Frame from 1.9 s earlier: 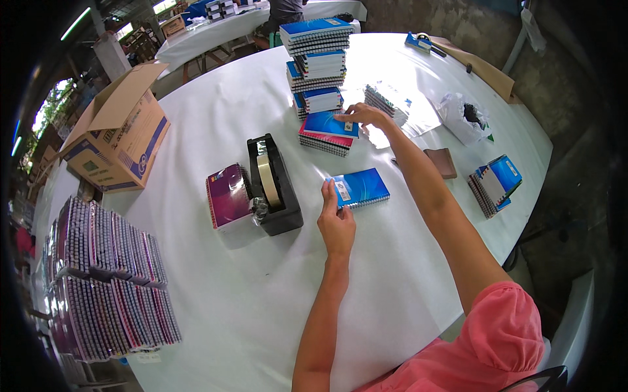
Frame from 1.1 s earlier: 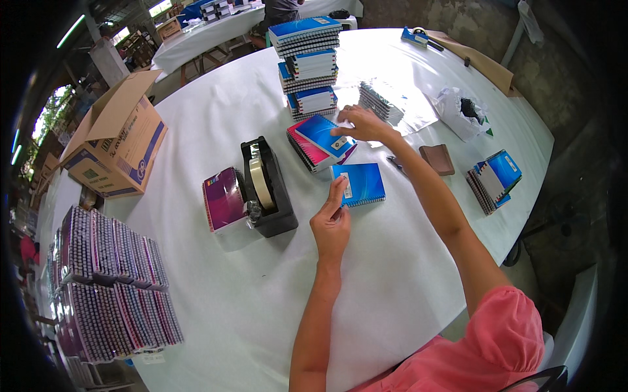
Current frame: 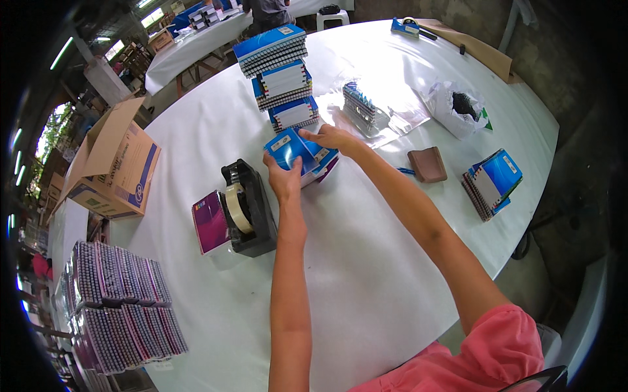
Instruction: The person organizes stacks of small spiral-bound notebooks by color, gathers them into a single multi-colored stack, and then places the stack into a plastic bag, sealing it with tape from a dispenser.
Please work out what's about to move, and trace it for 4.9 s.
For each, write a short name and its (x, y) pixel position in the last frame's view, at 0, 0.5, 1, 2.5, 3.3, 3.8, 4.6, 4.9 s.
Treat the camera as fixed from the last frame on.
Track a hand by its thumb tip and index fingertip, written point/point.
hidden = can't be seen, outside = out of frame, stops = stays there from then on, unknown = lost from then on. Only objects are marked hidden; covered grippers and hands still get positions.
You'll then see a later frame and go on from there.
black tape dispenser: (248, 209) (248, 209) (248, 209) (246, 213) (309, 253) (370, 267) (424, 243) (452, 224)
wrapped purple notebook pack: (212, 224) (212, 224) (212, 224) (212, 224) (203, 196) stops
blue spiral notebook: (290, 153) (299, 168) hidden hidden hidden hidden hidden hidden
blue-topped stack of spiral notebooks: (314, 159) (313, 171) (331, 206) (316, 154) stops
left hand: (300, 157)/(268, 150) (307, 180)/(272, 162) (332, 217)/(298, 182) (272, 259)/(238, 240) (216, 215)/(184, 194) (323, 301)/(339, 264) (421, 296)/(401, 249) (450, 271)/(435, 227)
right hand: (298, 136)/(322, 134) (317, 172)/(316, 151) (341, 238)/(332, 181) (278, 250)/(271, 205) (354, 272)/(358, 222) (448, 252)/(443, 236) (481, 237)/(482, 231) (519, 210)/(521, 202)

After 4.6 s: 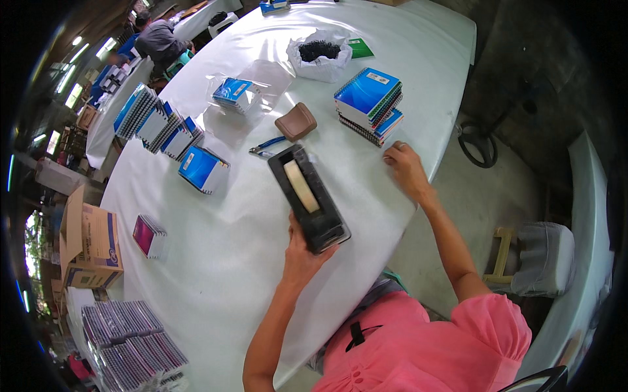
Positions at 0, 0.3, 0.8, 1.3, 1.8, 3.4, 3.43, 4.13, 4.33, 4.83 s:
black tape dispenser: (308, 198) (329, 167) (335, 167) stops
notebook stack in clear plastic bag: (235, 96) (235, 96) (235, 96) (235, 96) (243, 94) (198, 204) (198, 217) (239, 292) (244, 282) (235, 308)
pile of clear plastic bags: (250, 102) (250, 102) (250, 102) (247, 109) (258, 99) (216, 234) (216, 245) (255, 303) stops
left hand: (337, 247)/(294, 211) (360, 212)/(314, 178) (257, 134)/(230, 125) (233, 123)/(208, 130) (234, 111)/(221, 110) (184, 263)/(152, 236) (186, 277)/(153, 251) (220, 298)/(202, 291) (229, 288)/(220, 285) (249, 325)/(199, 309)
right hand: (387, 164)/(385, 158) (403, 118)/(400, 109) (277, 63)/(276, 62) (275, 77)/(281, 63) (283, 64)/(286, 58) (256, 126)/(246, 118) (255, 142)/(245, 134) (259, 253)/(255, 248) (239, 262)/(257, 263) (261, 319)/(230, 270)

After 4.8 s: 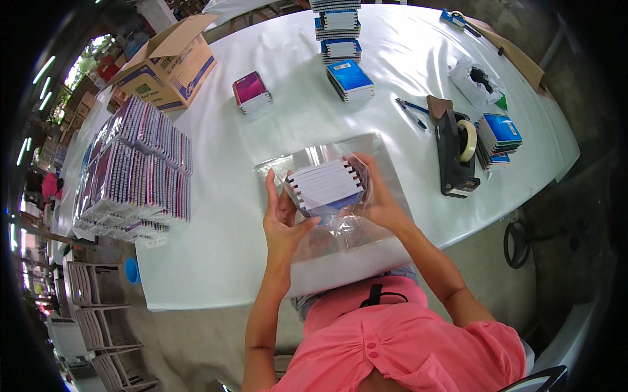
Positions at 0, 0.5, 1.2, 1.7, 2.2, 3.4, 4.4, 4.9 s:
left hand: (319, 215)/(276, 171) (328, 239)/(284, 157) (322, 215)/(283, 169) (322, 211)/(280, 170) (322, 201)/(332, 173) (324, 217)/(322, 186) (318, 183)/(323, 172) (314, 221)/(326, 174)
right hand: (338, 215)/(346, 157) (352, 195)/(346, 187) (335, 219)/(334, 163) (330, 208)/(338, 153) (351, 211)/(337, 175) (342, 199)/(341, 185) (339, 180)/(329, 167) (351, 205)/(332, 182)

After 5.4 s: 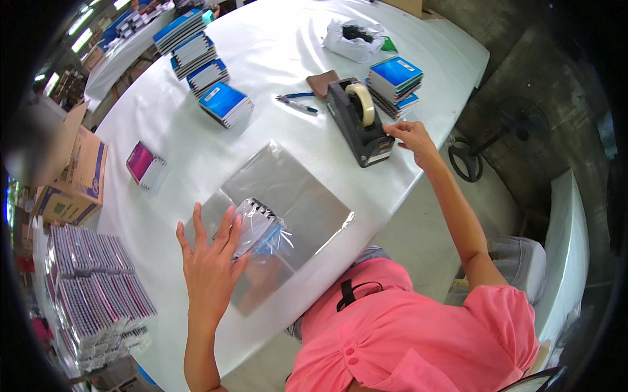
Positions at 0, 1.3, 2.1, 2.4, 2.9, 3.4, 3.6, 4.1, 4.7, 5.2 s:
notebook stack in clear plastic bag: (258, 229) (251, 227) (245, 231) (248, 220) (239, 236) (229, 246) (227, 245) (229, 228) (229, 238) (236, 230)
left hand: (244, 256)/(238, 216) (247, 255)/(239, 218) (192, 180)/(188, 164) (167, 213)/(161, 201) (200, 236)/(202, 206) (226, 221)/(184, 198) (201, 219)/(187, 194) (241, 236)/(218, 189) (235, 271)/(233, 245) (255, 262)/(232, 241)
right hand: (385, 127)/(387, 133) (261, 242)/(272, 255) (251, 319)/(242, 304) (255, 245)/(245, 232) (287, 222)/(263, 183) (281, 200)/(253, 211) (264, 204)/(267, 201) (278, 184)/(276, 184) (278, 207)/(275, 202) (282, 235)/(254, 214)

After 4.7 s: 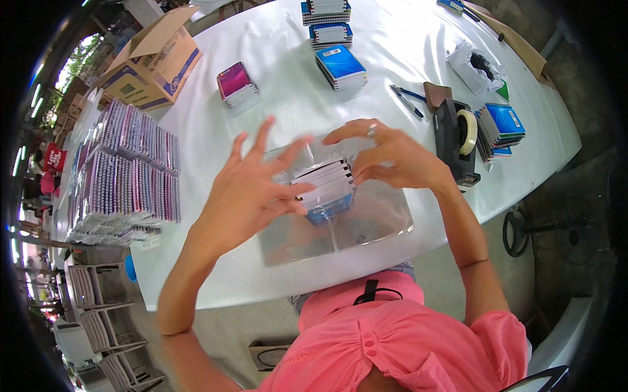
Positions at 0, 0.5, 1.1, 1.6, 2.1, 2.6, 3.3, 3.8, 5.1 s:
left hand: (293, 221)/(304, 197) (312, 222)/(301, 193) (320, 215)/(321, 183) (323, 206)/(322, 182) (316, 223)/(307, 193) (318, 202)/(322, 182) (314, 182)/(316, 159) (312, 193)/(318, 171) unknown
right hand: (363, 184)/(365, 178) (350, 211)/(337, 179) (346, 222)/(334, 187) (337, 204)/(333, 188) (338, 210)/(333, 191) (334, 196)/(336, 186) (330, 181)/(326, 167) (333, 186)/(319, 172) (481, 186)/(472, 185)

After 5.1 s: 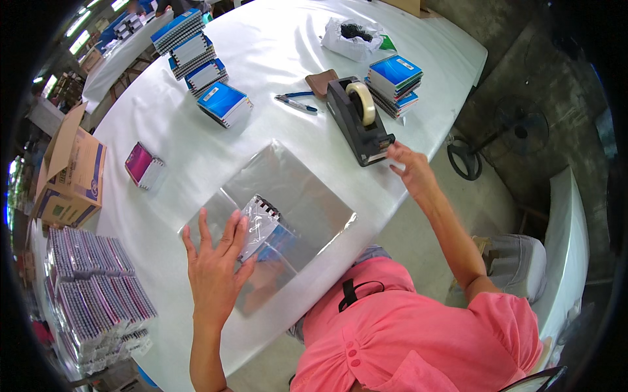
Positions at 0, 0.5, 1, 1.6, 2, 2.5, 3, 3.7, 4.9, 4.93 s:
blue-topped stack of spiral notebooks: (225, 105) (225, 105) (225, 105) (225, 105) (225, 105) (225, 105) (225, 105) (224, 105) (211, 147) (211, 147)
notebook stack in clear plastic bag: hidden (251, 233) (248, 235) (260, 224) (201, 157) (160, 133) (153, 138) stops
right hand: (398, 142)/(390, 146) (276, 233)/(289, 247) (272, 239)/(281, 251) (286, 240)/(298, 237) (306, 232)/(309, 230) (308, 239)/(309, 236) (308, 241)/(308, 238) (218, 106)/(241, 101) (217, 159)/(211, 118) (217, 159)/(211, 119)

